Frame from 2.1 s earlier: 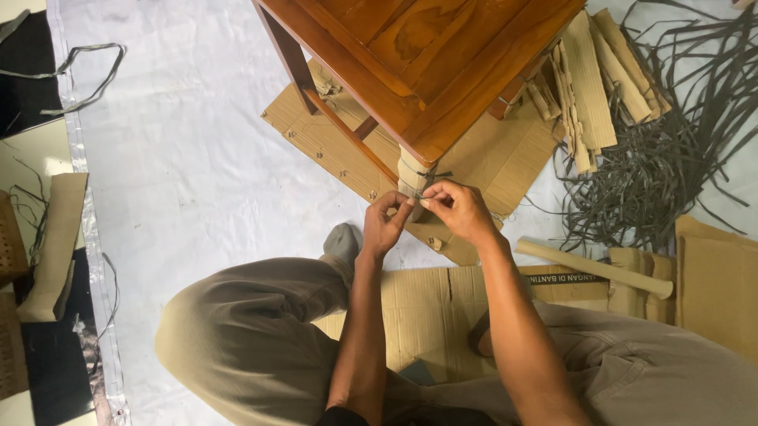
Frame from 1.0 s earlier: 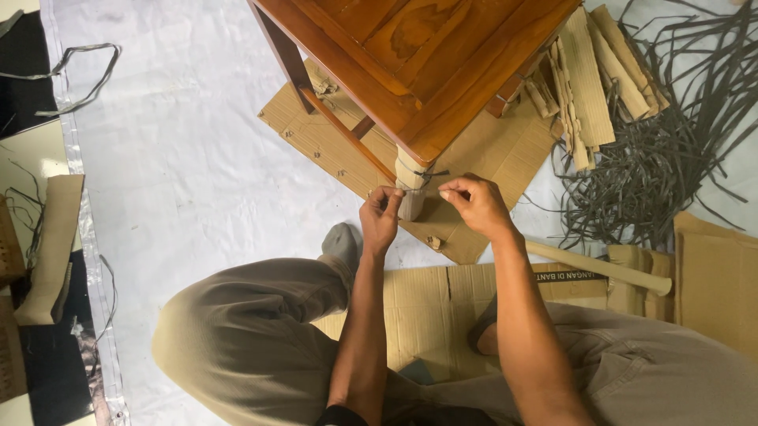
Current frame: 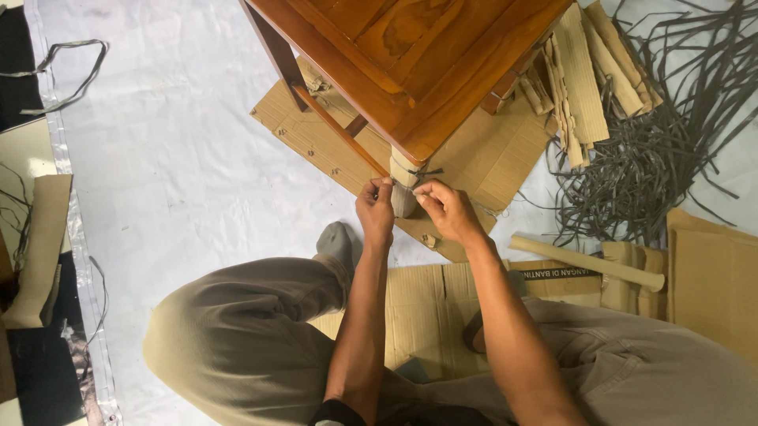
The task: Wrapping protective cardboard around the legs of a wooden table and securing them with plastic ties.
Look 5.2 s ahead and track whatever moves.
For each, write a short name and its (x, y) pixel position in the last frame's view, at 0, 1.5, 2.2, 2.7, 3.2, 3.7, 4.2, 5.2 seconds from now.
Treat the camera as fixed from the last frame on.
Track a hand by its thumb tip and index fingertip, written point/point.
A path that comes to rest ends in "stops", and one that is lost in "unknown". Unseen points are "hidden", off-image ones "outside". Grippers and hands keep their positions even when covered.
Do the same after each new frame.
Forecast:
dark plastic tie: (404, 187) (404, 188) (413, 191) (416, 193) (418, 194) (415, 186) stops
left hand: (389, 181)/(392, 186) (405, 192)/(406, 197) (412, 188)/(410, 190) (410, 189)/(409, 191) (407, 187)/(407, 190) (410, 192)/(412, 194) (399, 194)/(404, 201) (406, 186)/(404, 185)

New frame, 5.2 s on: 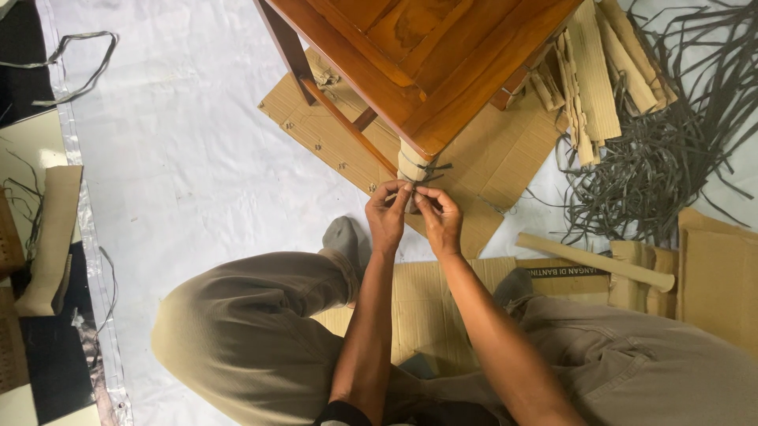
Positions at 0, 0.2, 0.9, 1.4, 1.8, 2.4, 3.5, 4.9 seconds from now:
dark plastic tie: hidden hidden hidden hidden hidden hidden (477, 225) (429, 171)
left hand: (412, 186)/(410, 184) (406, 180)/(405, 181) (410, 177)/(410, 179) (422, 183)/(413, 179) (424, 188)/(414, 193) (477, 244)/(466, 244) (465, 240)/(461, 240) (386, 176)/(388, 146)
right hand: (415, 197)/(416, 189) (423, 194)/(426, 189) (418, 196)/(421, 198) (420, 199)/(422, 197) (439, 204)/(443, 199) (529, 225)/(537, 223) (486, 221)/(487, 216) (435, 166)/(429, 163)

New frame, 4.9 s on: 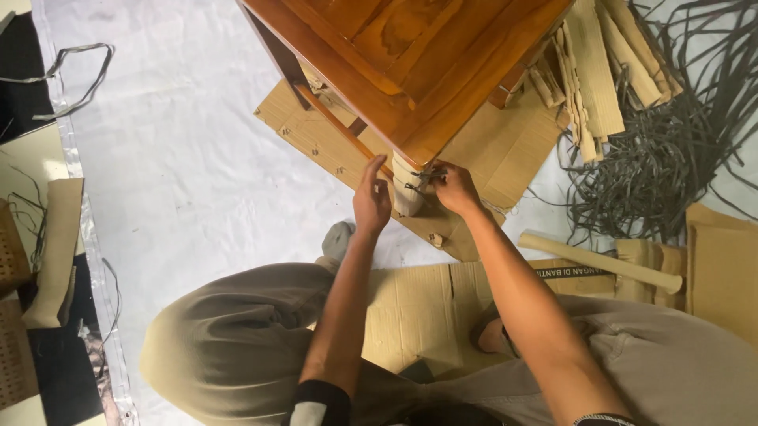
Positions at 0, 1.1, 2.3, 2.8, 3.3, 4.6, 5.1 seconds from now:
dark plastic tie: (426, 178) (422, 182) (406, 217) (410, 218) (409, 218) (403, 209) (405, 208)
left hand: (382, 184)/(384, 154) (389, 185)/(386, 189) (405, 210)/(403, 211) (410, 212)/(407, 213) (411, 217)/(407, 217) (394, 203)/(398, 211) (403, 204)/(404, 209)
right hand: (432, 173)/(426, 169) (437, 183)/(436, 181) (406, 209)/(409, 208) (411, 211)/(411, 209) (407, 210)/(410, 208) (407, 213)/(407, 209) (406, 210)/(413, 209)

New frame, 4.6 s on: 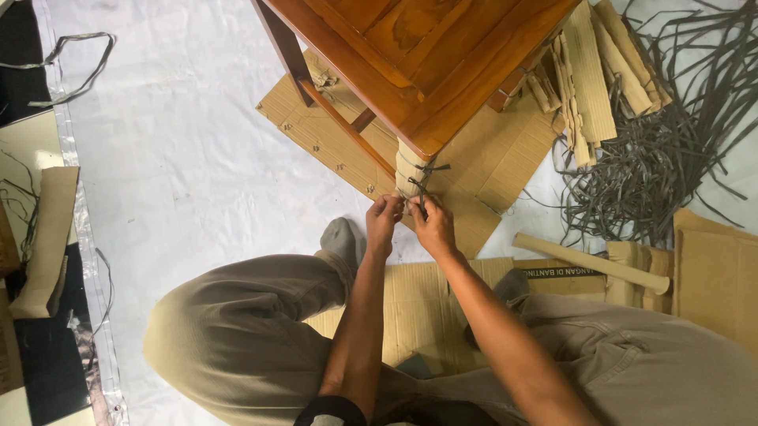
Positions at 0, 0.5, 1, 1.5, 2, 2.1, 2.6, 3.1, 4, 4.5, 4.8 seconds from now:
left hand: (396, 194)/(400, 203) (405, 197)/(406, 201) (404, 202)/(405, 200) (410, 210)/(404, 210) (401, 200)/(395, 207) (400, 197)/(394, 204) (396, 187)/(395, 192) (397, 197)/(400, 206) (406, 199)/(406, 209) (380, 197)/(375, 188) (408, 196)/(407, 201)
right hand: (410, 204)/(410, 200) (409, 201)/(415, 201) (410, 203)/(411, 201) (412, 209)/(410, 204) (426, 197)/(432, 194) (426, 196)/(431, 193) (427, 197)/(431, 192) (430, 193)/(434, 191) (418, 205)/(409, 196) stops

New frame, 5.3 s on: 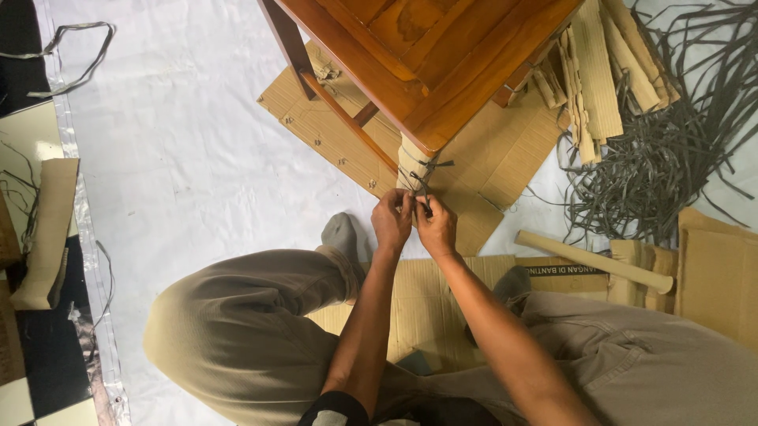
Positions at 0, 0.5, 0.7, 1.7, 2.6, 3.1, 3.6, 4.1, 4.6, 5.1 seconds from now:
left hand: (409, 194)/(409, 197) (405, 193)/(408, 198) (405, 193)/(409, 199) (405, 191)/(407, 197) (410, 191)/(408, 190) (403, 185)/(403, 187) (405, 181)/(405, 184) (417, 188)/(415, 188) (434, 208)/(432, 208) (474, 242)/(472, 242)
right hand: (418, 204)/(416, 201) (416, 201)/(417, 200) (416, 199)/(420, 198) (415, 200)/(410, 194) (411, 202)/(411, 194) (424, 201)/(427, 200) (426, 206)/(427, 205) (427, 213)/(426, 210) (452, 213)/(449, 208) (551, 220)/(561, 217)

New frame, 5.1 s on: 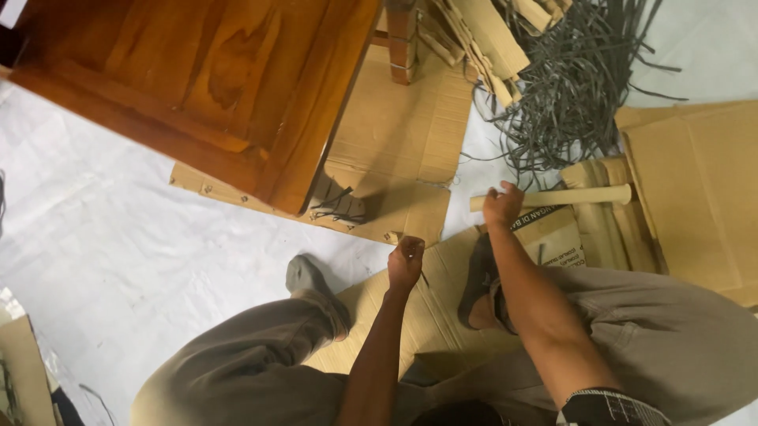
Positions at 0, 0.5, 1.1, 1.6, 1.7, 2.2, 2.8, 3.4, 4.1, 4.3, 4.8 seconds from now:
dark plastic tie: hidden (527, 176) (393, 213) (378, 230) (375, 231) (372, 191) (364, 202) (363, 222) (356, 240) stops
left hand: (422, 244)/(421, 245) (422, 249)/(423, 248) (386, 229)/(386, 224) (381, 230)/(379, 229) (379, 230)/(376, 229) (336, 233)/(327, 209) (330, 225)/(328, 206) (333, 227)/(331, 228) (352, 233)/(352, 236) (354, 233)/(353, 233) (357, 238)/(354, 235)
right hand: (492, 189)/(502, 183) (519, 189)/(522, 185) (399, 220)/(397, 212) (381, 244)/(379, 238) (378, 240)/(377, 237) (389, 207)/(389, 198) (366, 202)/(365, 201) (377, 213)/(375, 208) (362, 245)/(360, 241) (360, 249)/(357, 245) (359, 256)/(357, 254)

